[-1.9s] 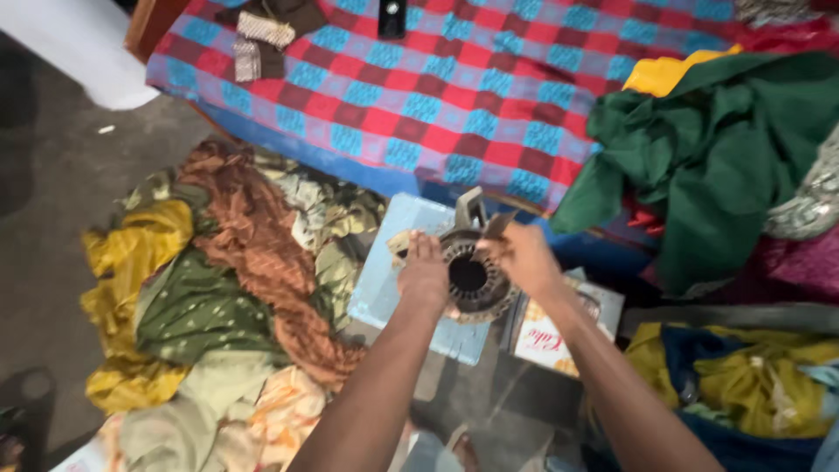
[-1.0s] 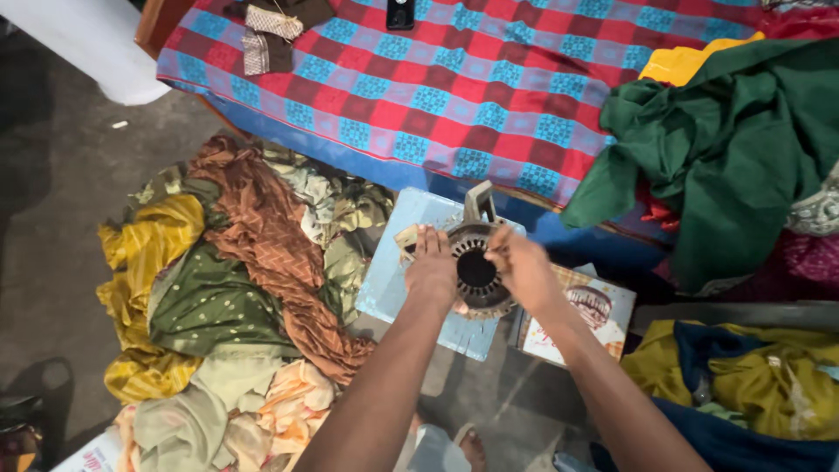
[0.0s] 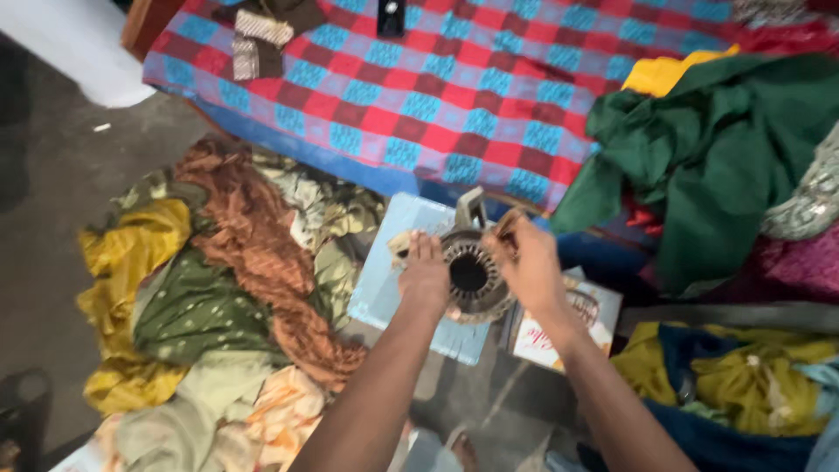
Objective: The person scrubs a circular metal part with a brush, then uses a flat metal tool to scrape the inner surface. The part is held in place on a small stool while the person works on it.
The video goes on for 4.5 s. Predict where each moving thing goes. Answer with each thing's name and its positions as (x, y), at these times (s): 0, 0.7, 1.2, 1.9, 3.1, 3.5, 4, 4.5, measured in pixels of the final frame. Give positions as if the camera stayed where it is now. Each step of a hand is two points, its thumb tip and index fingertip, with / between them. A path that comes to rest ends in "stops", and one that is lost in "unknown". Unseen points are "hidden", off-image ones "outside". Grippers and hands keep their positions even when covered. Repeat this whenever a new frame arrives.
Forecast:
flat rusty metal scraper: (503, 231) (495, 235) (501, 215) (509, 204) (536, 204) (517, 212) (517, 248) (514, 240)
left hand: (450, 319)/(432, 233) (444, 317)/(426, 234) (450, 312)/(429, 227) (453, 301)/(438, 226) (457, 303)/(440, 221) (459, 301)/(436, 218) (457, 303)/(437, 218) (460, 296)/(440, 211)
right hand: (491, 245)/(501, 243) (478, 244)/(489, 239) (498, 227)/(495, 219) (509, 211)/(504, 209) (525, 216)/(517, 216) (529, 221)/(505, 221) (514, 255)/(511, 253) (504, 237)/(505, 231)

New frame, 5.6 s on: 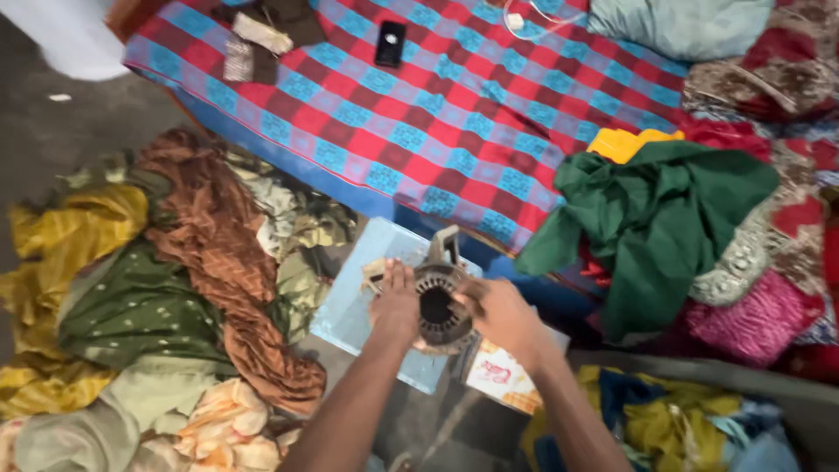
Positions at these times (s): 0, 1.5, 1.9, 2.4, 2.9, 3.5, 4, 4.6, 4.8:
flat rusty metal scraper: (467, 291) (481, 304) (476, 313) (478, 307) (464, 313) (482, 305) (484, 311) (490, 318) (481, 323)
left hand: (415, 341)/(405, 262) (425, 363)/(412, 278) (419, 351)/(414, 270) (416, 353)/(409, 272) (414, 352)/(408, 273) (417, 359)/(409, 274) stops
right hand: (463, 304)/(459, 298) (469, 308)/(473, 310) (476, 303)/(473, 307) (472, 314)/(472, 312) (467, 327)/(459, 320) (475, 315)/(467, 308) (475, 316)/(467, 308) (489, 315)/(480, 313) (477, 325)/(469, 322)

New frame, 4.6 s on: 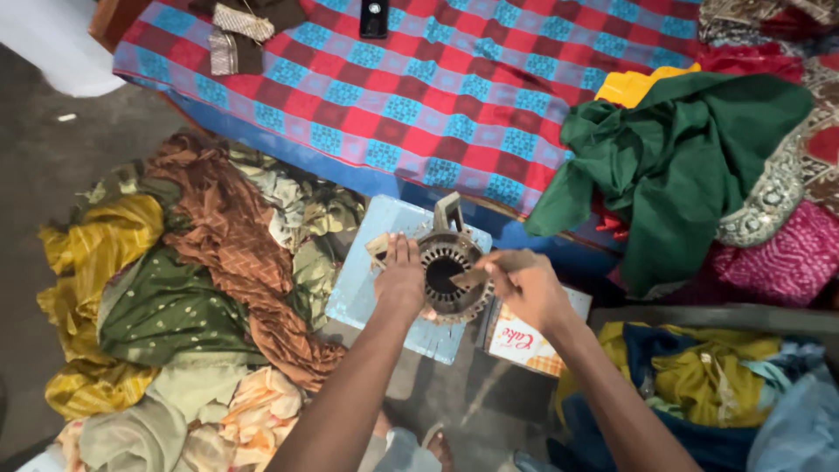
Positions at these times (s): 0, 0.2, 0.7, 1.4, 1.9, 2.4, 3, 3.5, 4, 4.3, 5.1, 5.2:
flat rusty metal scraper: (492, 269) (484, 275) (500, 278) (477, 269) (494, 282) (479, 274) (457, 274) (454, 286) (464, 282) (466, 283) (489, 272) (484, 280)
right hand: (491, 266)/(481, 265) (479, 278)/(472, 276) (487, 279)/(478, 277) (479, 281)/(464, 264) (476, 272)/(468, 276) (471, 276)/(462, 273) (460, 290)/(452, 277) (454, 292)/(441, 286) (462, 287)/(452, 276) (470, 286)/(459, 278) (479, 275)/(470, 274) (479, 274)/(470, 270)

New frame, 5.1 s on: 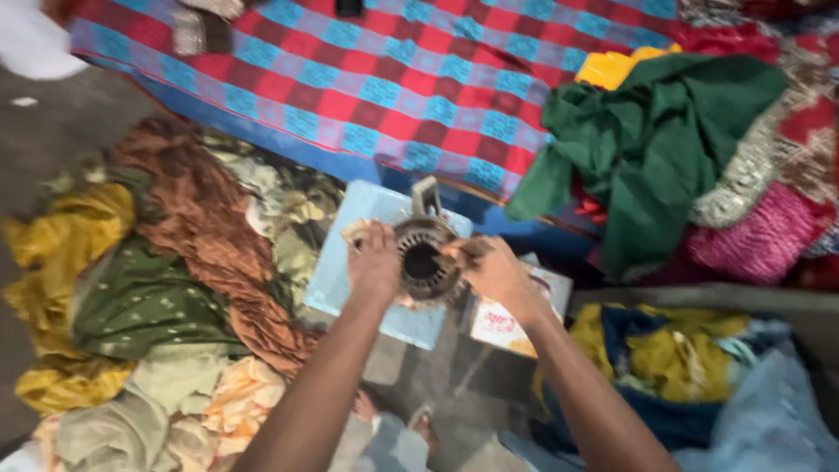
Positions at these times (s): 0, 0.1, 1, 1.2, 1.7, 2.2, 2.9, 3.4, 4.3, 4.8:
flat rusty metal scraper: (461, 254) (456, 263) (465, 290) (451, 290) (413, 272) (418, 278) (416, 279) (405, 264) (392, 261) (406, 267)
left hand: (402, 305)/(385, 224) (402, 306)/(386, 224) (393, 296)/(385, 229) (395, 299)/(382, 229) (392, 307)/(375, 227) (381, 287)/(367, 215) (376, 298)/(359, 221) (375, 296)/(360, 222) stops
right hand: (451, 258)/(442, 258) (451, 257)/(442, 253) (468, 281)/(456, 279) (453, 283)/(445, 280) (410, 270)/(409, 268) (409, 264)/(406, 264) (421, 278)/(411, 273) (392, 258)/(391, 260) (377, 257)/(382, 253) (399, 260)/(391, 257)

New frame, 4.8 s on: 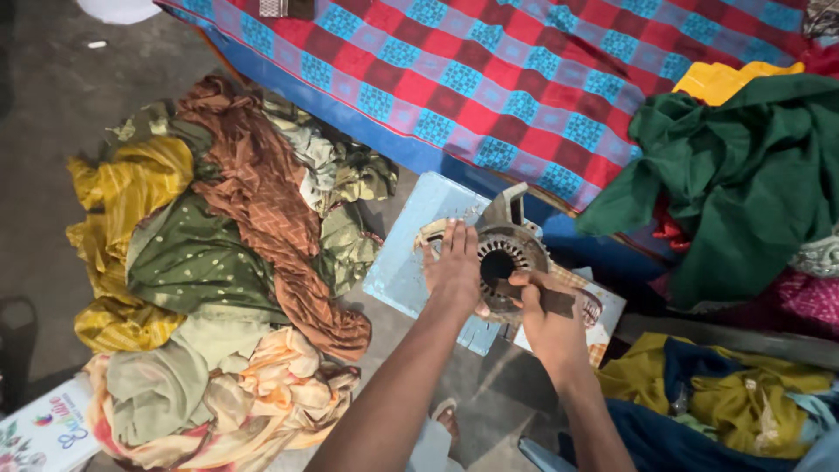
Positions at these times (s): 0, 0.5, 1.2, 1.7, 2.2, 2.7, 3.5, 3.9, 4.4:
flat rusty metal scraper: (540, 298) (542, 280) (522, 285) (502, 286) (529, 291) (505, 274) (518, 296) (523, 273) (526, 283)
right hand: (533, 288)/(518, 280) (528, 273)/(513, 275) (500, 277)/(493, 277) (499, 288)/(496, 288) (509, 272)/(506, 287) (500, 258)/(498, 282) (511, 269)/(500, 298) (513, 257)/(503, 269) (509, 265)/(502, 275)

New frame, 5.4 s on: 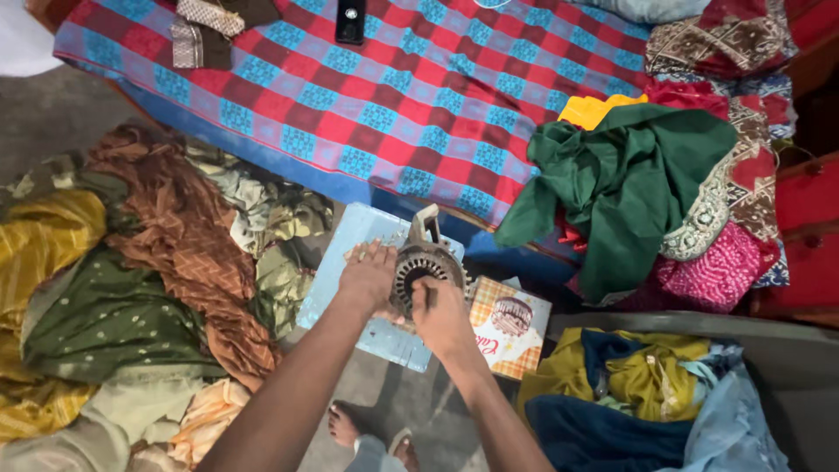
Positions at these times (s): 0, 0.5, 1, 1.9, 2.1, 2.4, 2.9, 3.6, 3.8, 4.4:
flat rusty metal scraper: (427, 296) (422, 306) (425, 303) (446, 312) (455, 293) (456, 283) (431, 289) (432, 276) (434, 283) (428, 275)
left hand: (397, 328)/(392, 243) (394, 327)/(392, 242) (398, 325)/(397, 243) (407, 335)/(404, 253) (410, 333)/(405, 249) (405, 322)/(401, 241) (388, 295)/(386, 218) (392, 284)/(396, 212) (395, 284)/(397, 214) (388, 287)/(392, 217)
right hand: (422, 290)/(418, 290) (418, 295)/(421, 293) (421, 298)/(421, 298) (435, 304)/(432, 304) (442, 298)/(439, 304) (439, 285)/(434, 287) (420, 274)/(416, 269) (425, 270)/(426, 265) (435, 266)/(433, 261) (428, 265)/(429, 265)

